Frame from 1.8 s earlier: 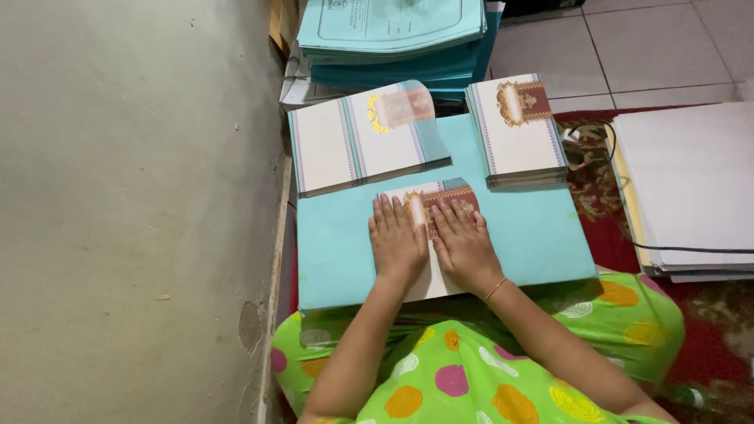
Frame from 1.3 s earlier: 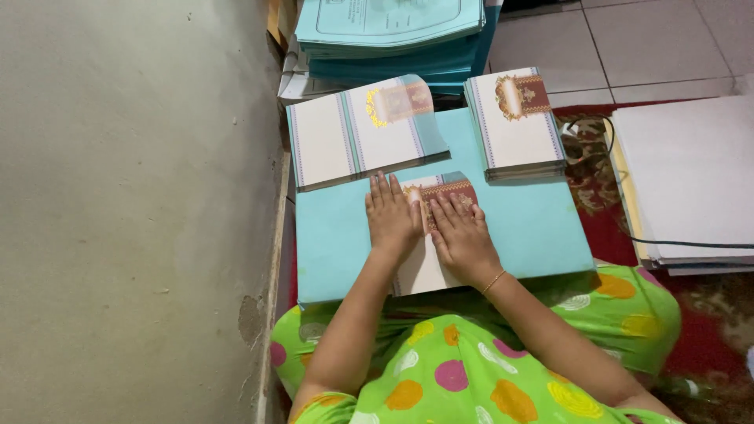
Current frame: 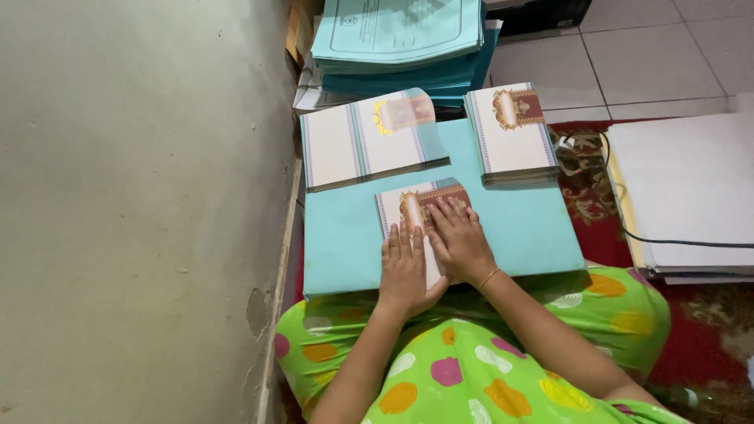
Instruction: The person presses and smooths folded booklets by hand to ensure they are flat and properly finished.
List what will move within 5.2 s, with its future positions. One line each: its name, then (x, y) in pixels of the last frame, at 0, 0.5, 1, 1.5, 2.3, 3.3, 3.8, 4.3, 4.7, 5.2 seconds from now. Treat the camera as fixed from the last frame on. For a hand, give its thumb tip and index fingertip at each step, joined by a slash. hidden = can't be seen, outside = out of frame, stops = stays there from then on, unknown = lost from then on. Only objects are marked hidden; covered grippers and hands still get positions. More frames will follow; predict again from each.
folded white booklet with brown and gold ornament: (424, 236) (425, 240) (438, 238) (425, 218) (434, 230) stops
left hand: (448, 282)/(417, 229) (445, 291)/(423, 236) (477, 308)/(434, 234) (422, 223)/(401, 199) (436, 232)/(410, 201) (459, 259)/(414, 213) (445, 220)/(405, 187) (445, 227)/(406, 193) (462, 288)/(415, 238) (447, 231)/(406, 196)
right hand: (429, 234)/(431, 206) (434, 224)/(446, 198) (461, 217)/(460, 201) (435, 221)/(435, 189) (426, 223)/(413, 206) (428, 220)/(415, 204) (430, 226)/(416, 208) stops

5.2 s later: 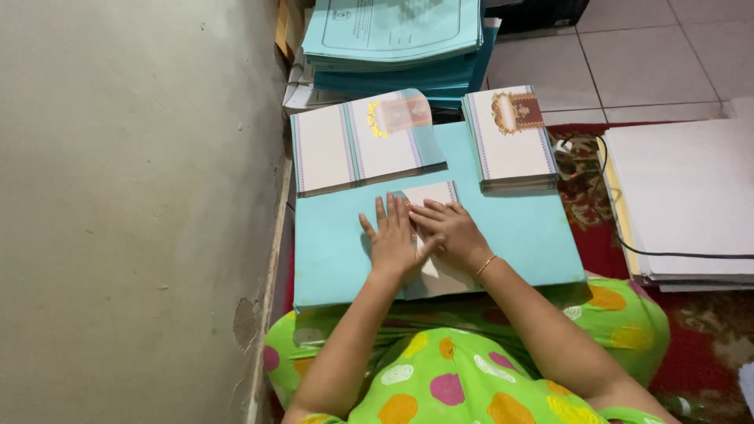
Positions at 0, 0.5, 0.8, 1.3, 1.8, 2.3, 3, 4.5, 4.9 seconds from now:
left hand: (445, 241)/(401, 203) (442, 232)/(397, 198) (462, 301)/(413, 245) (448, 247)/(403, 208) (441, 226)/(399, 193) (441, 248)/(412, 219) (432, 248)/(412, 219) stops
right hand: (424, 235)/(408, 217) (426, 236)/(409, 216) (423, 231)/(407, 216) (424, 235)/(410, 216) (425, 237)/(409, 217) (429, 226)/(438, 196) (430, 223)/(437, 194) (445, 268)/(449, 236) (431, 216)/(437, 188)

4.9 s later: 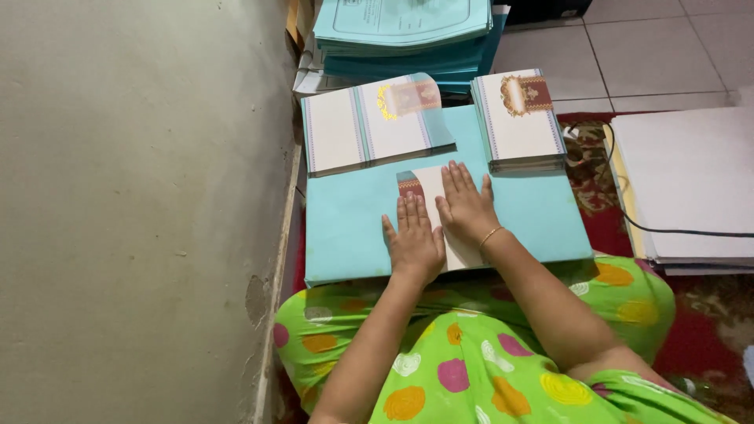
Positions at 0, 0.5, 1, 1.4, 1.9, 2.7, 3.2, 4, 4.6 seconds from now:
left hand: (439, 227)/(420, 199) (423, 218)/(411, 189) (429, 220)/(393, 198) (424, 222)/(391, 197) (422, 220)/(392, 197) (428, 228)/(414, 200) (421, 225)/(392, 199) (431, 234)/(418, 204) (427, 227)/(393, 200)
right hand: (437, 198)/(443, 171) (440, 274)/(428, 256) (440, 217)/(462, 191) (452, 213)/(468, 187) (454, 214)/(470, 188) (445, 222)/(447, 196) (444, 219)/(454, 191) (434, 230)/(430, 202) (441, 220)/(460, 189)

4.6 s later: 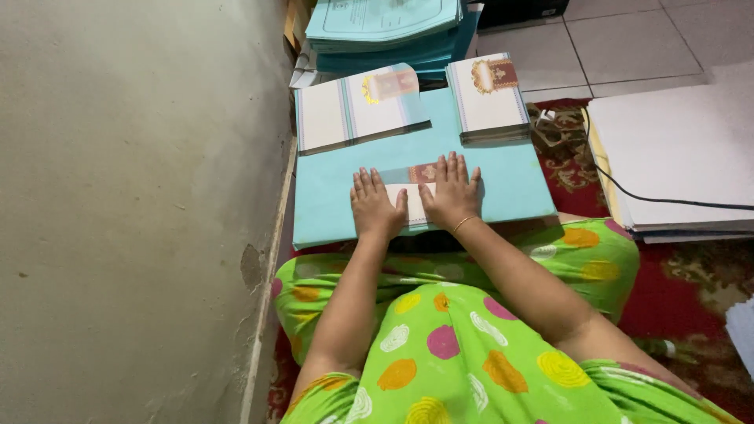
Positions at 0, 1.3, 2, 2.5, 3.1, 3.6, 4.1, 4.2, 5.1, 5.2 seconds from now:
left hand: (405, 194)/(375, 174) (407, 186)/(386, 169) (414, 200)/(406, 172) (417, 189)/(411, 168) (401, 182)/(381, 165) (399, 183)/(375, 166) (406, 189)/(388, 169) (417, 195)/(413, 172) (417, 199)/(407, 173) (412, 190)/(388, 169)
right hand: (419, 189)/(437, 162) (420, 184)/(428, 162) (416, 190)/(417, 165) (417, 189)/(417, 166) (422, 185)/(434, 160) (431, 179)/(449, 156) (425, 185)/(438, 162) (417, 193)/(418, 169) (417, 198)/(421, 170) (422, 188)/(440, 161)

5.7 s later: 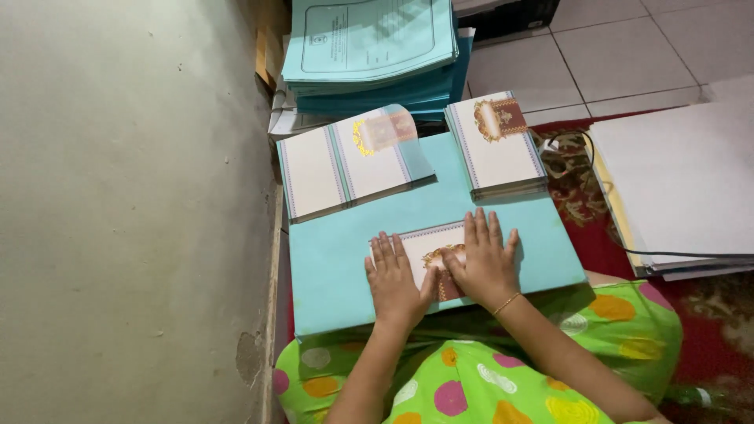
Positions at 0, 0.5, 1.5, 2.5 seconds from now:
folded white booklet with brown and gold ornament: (434, 264) (437, 265) (496, 153) (489, 139)
left hand: (436, 271)/(398, 237) (409, 280)/(393, 244) (454, 192)/(453, 175) (467, 178)/(448, 156)
right hand: (439, 253)/(463, 217) (497, 259)/(500, 233) (526, 111)/(543, 89) (502, 99)/(502, 94)

